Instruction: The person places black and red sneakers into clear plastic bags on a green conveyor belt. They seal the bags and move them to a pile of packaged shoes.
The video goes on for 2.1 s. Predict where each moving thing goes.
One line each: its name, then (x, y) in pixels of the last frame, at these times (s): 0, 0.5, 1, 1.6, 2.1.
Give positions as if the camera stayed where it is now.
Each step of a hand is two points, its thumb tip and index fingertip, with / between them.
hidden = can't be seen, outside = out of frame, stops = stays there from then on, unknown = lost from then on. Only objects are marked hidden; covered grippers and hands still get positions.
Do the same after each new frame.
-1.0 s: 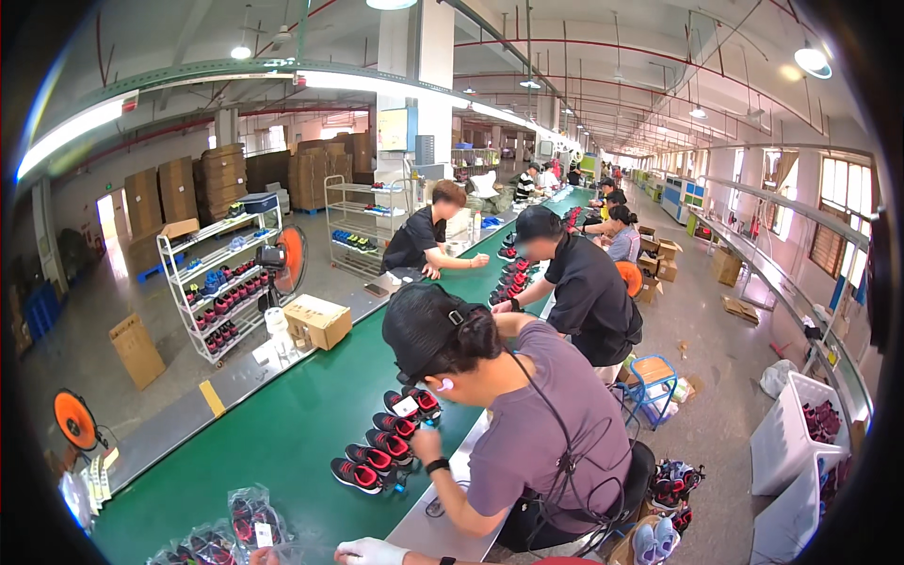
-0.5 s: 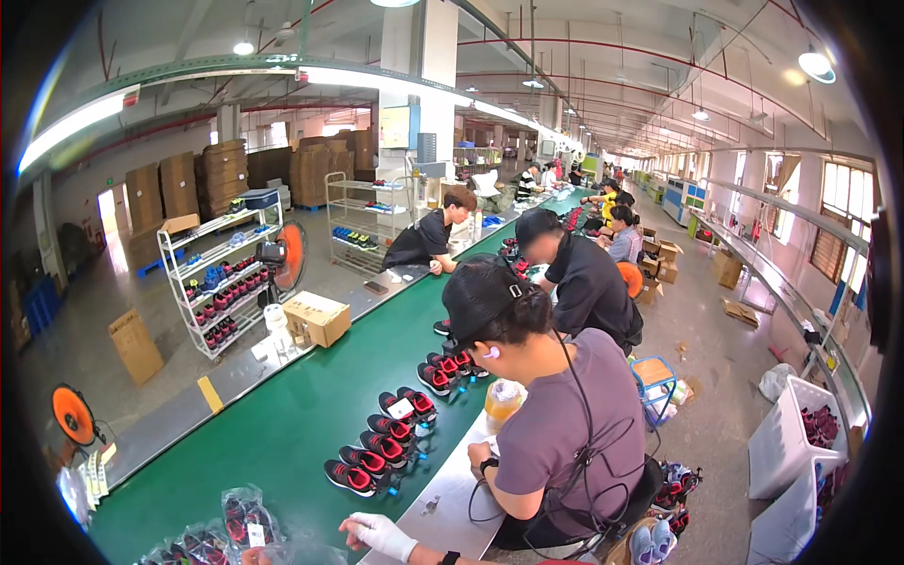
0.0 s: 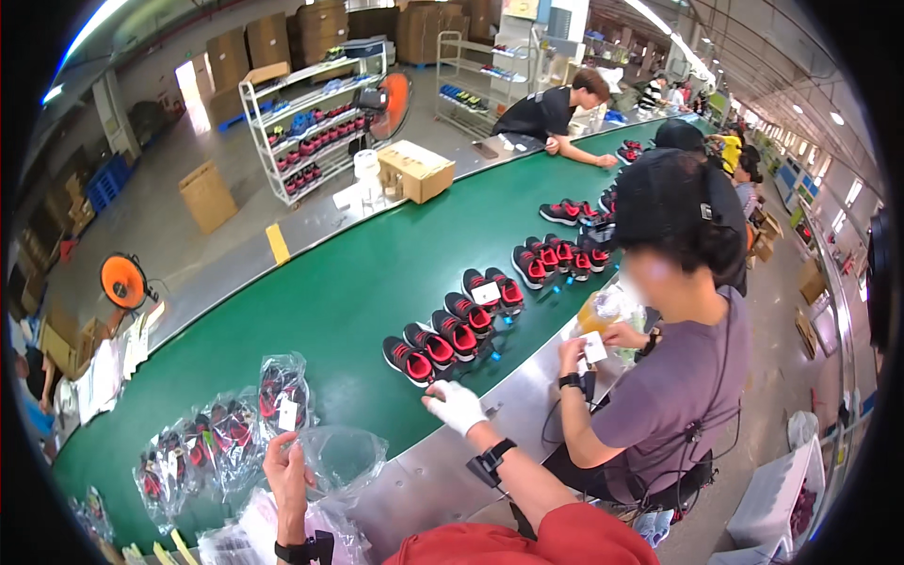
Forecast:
pair of black and red sneakers: (418, 353) (411, 354) (379, 433) (389, 469) (338, 393)
clear plastic bag: (340, 460) (348, 442) (327, 428) (393, 450) (351, 405)
left hand: (296, 447)/(295, 440) (303, 425)/(301, 417) (322, 404)/(324, 402) (401, 453)/(402, 446) (394, 458)/(388, 440)
right hand: (424, 401)/(430, 394) (411, 391)/(418, 379) (397, 439)/(401, 433) (393, 482)/(391, 466) (338, 412)/(345, 402)

